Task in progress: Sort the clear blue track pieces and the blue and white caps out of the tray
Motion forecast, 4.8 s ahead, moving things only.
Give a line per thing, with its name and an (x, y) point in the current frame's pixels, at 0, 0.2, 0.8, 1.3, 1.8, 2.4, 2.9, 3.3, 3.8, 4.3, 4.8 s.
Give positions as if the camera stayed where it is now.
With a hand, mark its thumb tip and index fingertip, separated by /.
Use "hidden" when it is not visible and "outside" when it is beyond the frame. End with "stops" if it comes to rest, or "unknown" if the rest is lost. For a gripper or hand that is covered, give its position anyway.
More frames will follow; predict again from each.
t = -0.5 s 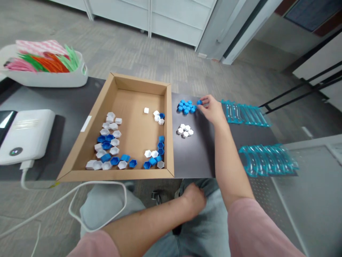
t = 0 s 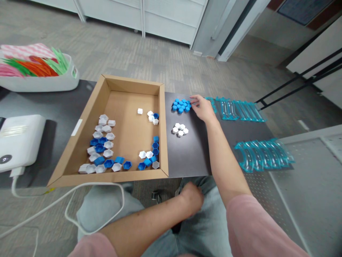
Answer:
blue hexagonal cap: (119, 160) (119, 160) (119, 160) (137, 123) (194, 100) (191, 105) stops
blue hexagonal cap: (108, 163) (108, 163) (108, 163) (108, 163) (108, 163) (108, 163) (108, 163) (113, 163) (157, 105) (194, 109) (190, 110)
left hand: (200, 208)/(198, 202) (199, 204)/(198, 202) (200, 198)/(201, 202) (199, 199)/(200, 202) (199, 204)/(200, 204) (198, 201)/(198, 202) (198, 201)/(200, 206) (203, 193)/(203, 198) (198, 198)/(201, 203) (197, 203)/(196, 201) (198, 202)/(198, 202)
right hand: (193, 107)/(188, 99) (195, 103)/(190, 97) (126, 148)/(125, 148) (136, 131)/(138, 120) (192, 101)/(192, 97) (192, 100)/(192, 97) (143, 122)/(145, 121) (114, 165)/(110, 168) (159, 110)/(161, 102) (194, 112)/(197, 109) (192, 106)/(193, 103)

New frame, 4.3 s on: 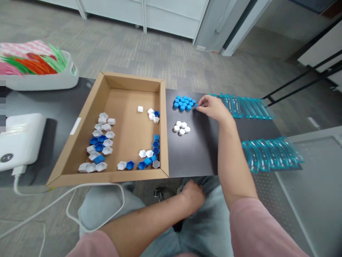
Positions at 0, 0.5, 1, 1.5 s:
left hand: (198, 202)/(198, 200) (199, 201)/(200, 201) (203, 196)/(203, 204) (204, 193)/(204, 199)
right hand: (196, 110)/(199, 106) (194, 103)/(195, 100) (115, 140)/(114, 140) (107, 149)/(110, 152)

